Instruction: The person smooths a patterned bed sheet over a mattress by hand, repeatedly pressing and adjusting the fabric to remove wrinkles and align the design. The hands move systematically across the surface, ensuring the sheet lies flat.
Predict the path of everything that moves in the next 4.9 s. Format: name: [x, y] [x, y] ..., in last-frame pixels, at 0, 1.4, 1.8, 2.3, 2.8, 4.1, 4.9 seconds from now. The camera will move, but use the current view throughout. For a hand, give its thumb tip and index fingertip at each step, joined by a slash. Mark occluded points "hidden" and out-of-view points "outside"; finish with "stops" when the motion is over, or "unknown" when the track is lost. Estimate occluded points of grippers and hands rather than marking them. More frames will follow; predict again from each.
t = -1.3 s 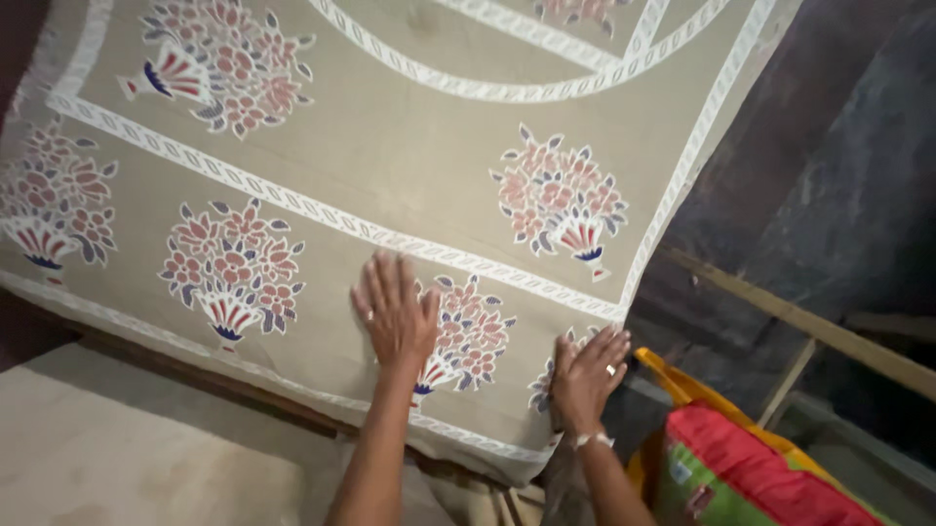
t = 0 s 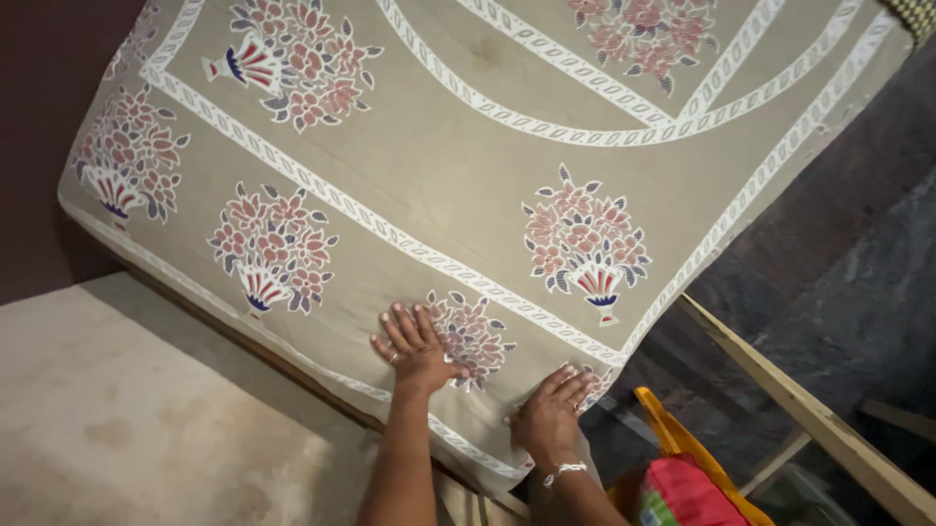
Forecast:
beige floral patterned bed sheet: [439, 168] [423, 163] [427, 168] [433, 169] [430, 153] [468, 152] [478, 156]
left hand: [470, 372]/[411, 305] [440, 375]/[395, 306] [444, 378]/[398, 310] [456, 372]/[406, 308] [460, 369]/[401, 309] [456, 376]/[391, 323] [453, 381]/[387, 328]
right hand: [505, 419]/[572, 370] [510, 401]/[551, 365] [503, 408]/[547, 370] [491, 418]/[555, 375] [680, 272]/[702, 278] [817, 114]/[810, 119] [846, 86]/[833, 91]

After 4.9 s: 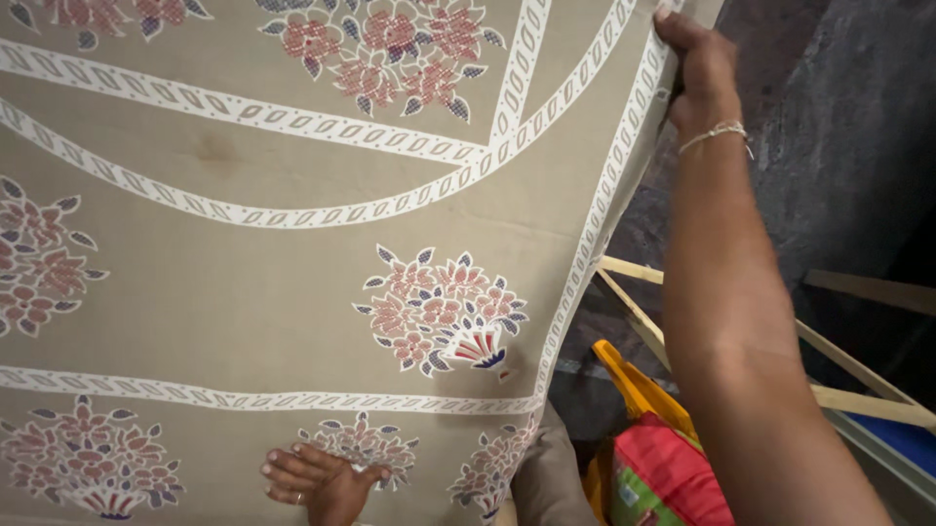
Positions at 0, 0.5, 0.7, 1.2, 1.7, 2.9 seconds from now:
beige floral patterned bed sheet: [271, 263] [262, 270] [243, 271] [267, 291] [260, 294] [200, 308]
left hand: [383, 458]/[287, 446] [383, 463]/[289, 443] [383, 463]/[295, 446] [386, 469]/[315, 441] [377, 473]/[308, 441] [240, 387]/[166, 416]
right hand: [664, 17]/[656, 18] [593, 130]/[670, 101] [503, 220]/[564, 181] [470, 223]/[516, 186] [446, 220]/[487, 180] [121, 62]/outside

